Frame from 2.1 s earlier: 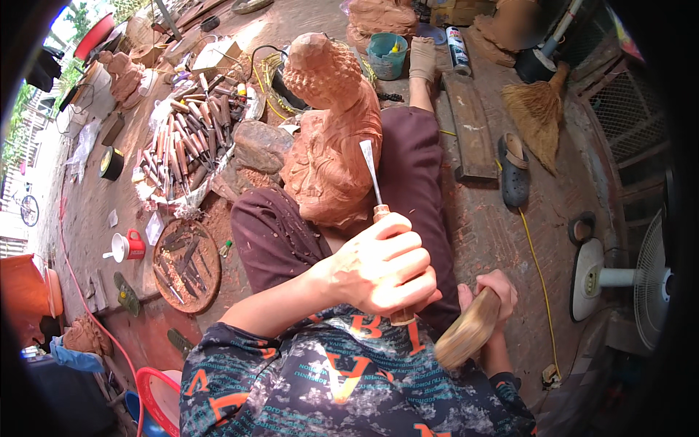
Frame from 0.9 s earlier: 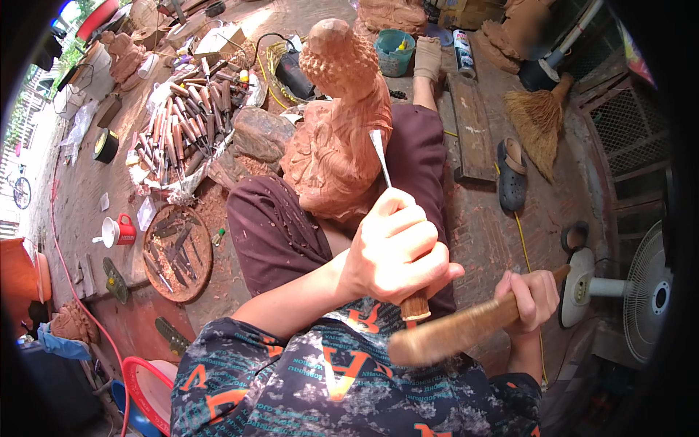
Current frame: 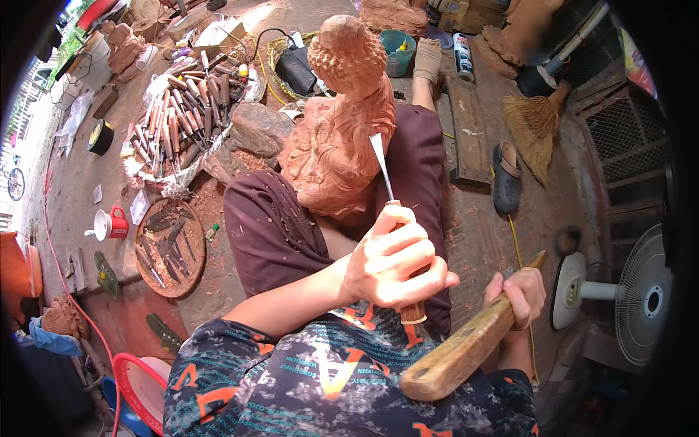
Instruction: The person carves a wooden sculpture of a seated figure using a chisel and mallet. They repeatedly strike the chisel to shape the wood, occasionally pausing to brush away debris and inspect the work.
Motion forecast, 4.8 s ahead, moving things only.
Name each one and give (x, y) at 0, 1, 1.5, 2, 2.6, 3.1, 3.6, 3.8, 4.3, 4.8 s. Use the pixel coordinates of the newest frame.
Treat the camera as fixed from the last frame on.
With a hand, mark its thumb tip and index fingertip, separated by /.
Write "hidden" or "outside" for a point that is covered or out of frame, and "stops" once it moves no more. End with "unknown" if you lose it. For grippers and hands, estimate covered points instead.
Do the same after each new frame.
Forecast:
wood-handled chisel: (396, 224) (396, 215) (397, 215) (389, 208) (388, 217) (392, 212) (392, 208) (391, 204) (395, 220) (418, 213)
flat wooden mallet: (478, 334) (487, 346) (489, 344) (473, 317) (474, 346) (458, 326) (463, 323) (457, 314) (476, 345) (494, 343)
left hand: (456, 274)/(434, 267) (452, 272)/(426, 264) (453, 270)/(432, 261) (451, 267)/(425, 252) (443, 268)/(424, 258) (444, 259)/(424, 249) (444, 253)/(421, 245) (447, 259)/(423, 246) (448, 269)/(430, 260) (473, 253)/(460, 240)
right hand: (500, 272)/(509, 283) (510, 282)/(517, 301) (517, 277)/(523, 294) (507, 273)/(514, 276) (485, 281)/(501, 291) (500, 277)/(511, 283) (504, 272)/(517, 284) (500, 271)/(513, 273) (480, 273)/(502, 279) (493, 275)/(514, 283)

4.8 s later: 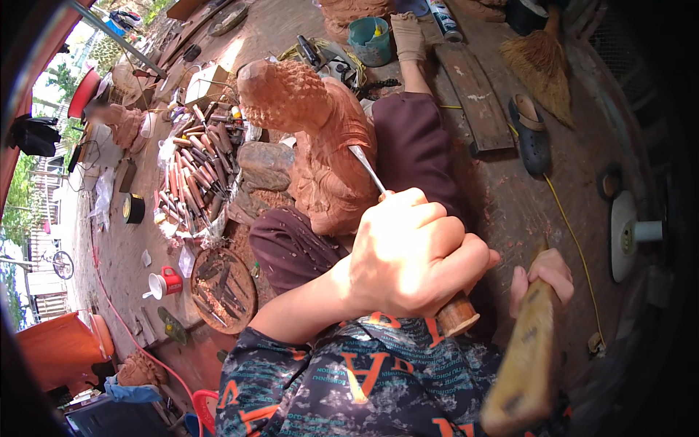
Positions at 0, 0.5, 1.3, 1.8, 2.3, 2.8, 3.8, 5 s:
wood-handled chisel: (407, 233) (379, 246) (410, 229) (402, 247) (428, 225) (416, 238) (411, 233) (411, 234)
flat wooden mallet: (528, 345) (517, 323) (503, 326) (529, 325) (518, 341) (511, 329) (525, 348) (513, 345)
left hand: (482, 260)/(457, 254) (461, 279)/(436, 268) (474, 256)/(448, 249) (481, 282)/(459, 268) (480, 257)/(462, 247) (484, 272)/(471, 257) (479, 262)/(443, 263) (470, 276)/(442, 274)
right hand: (523, 265)/(545, 274) (509, 261)/(526, 259) (508, 264)/(524, 265) (504, 261)/(526, 262) (501, 263)/(523, 265) (495, 266)/(516, 267) (525, 269)/(543, 277) (518, 269)/(529, 283)

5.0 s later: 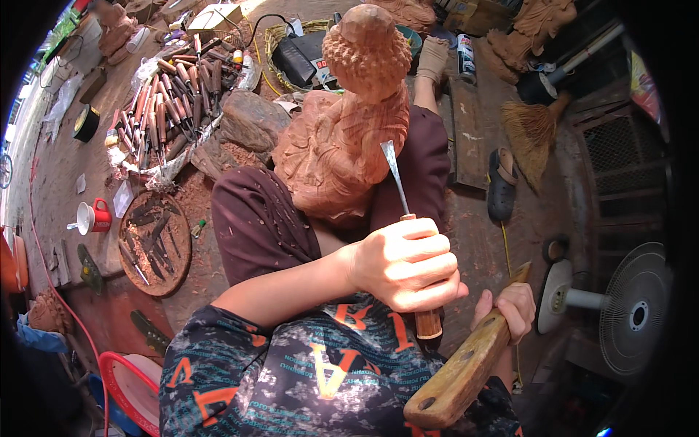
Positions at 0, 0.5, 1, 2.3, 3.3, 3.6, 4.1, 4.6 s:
wood-handled chisel: (413, 234) (417, 224) (415, 236) (410, 230) (385, 249) (401, 243) (400, 238) (411, 233)
flat wooden mallet: (477, 354) (486, 348) (500, 349) (506, 357) (443, 341) (459, 351) (469, 362) (466, 330)
left hand: (458, 285)/(437, 277) (459, 269)/(434, 268) (466, 285)/(440, 279) (464, 277)/(448, 267) (432, 303)/(412, 283) (453, 302)/(432, 288) (448, 295)/(424, 283) (453, 285)/(433, 273)
right hand: (487, 290)/(502, 302) (506, 287)/(512, 306) (508, 292)/(520, 311) (515, 294)/(528, 315) (470, 291)/(483, 295) (483, 291)/(495, 301) (490, 298)/(502, 314) (511, 296)/(512, 310)

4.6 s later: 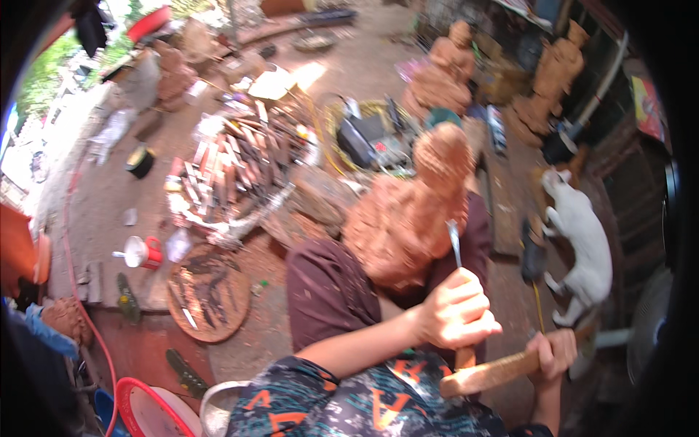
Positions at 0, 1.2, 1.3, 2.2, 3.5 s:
wood-handled chisel: (461, 293) (449, 287) stops
flat wooden mallet: (505, 368) (507, 363) (507, 368) (503, 379) (519, 370)
right hand: (540, 335)/(541, 344) (538, 330)/(536, 343) (538, 331)/(536, 345) (519, 338)/(530, 342) (562, 326)/(557, 335)

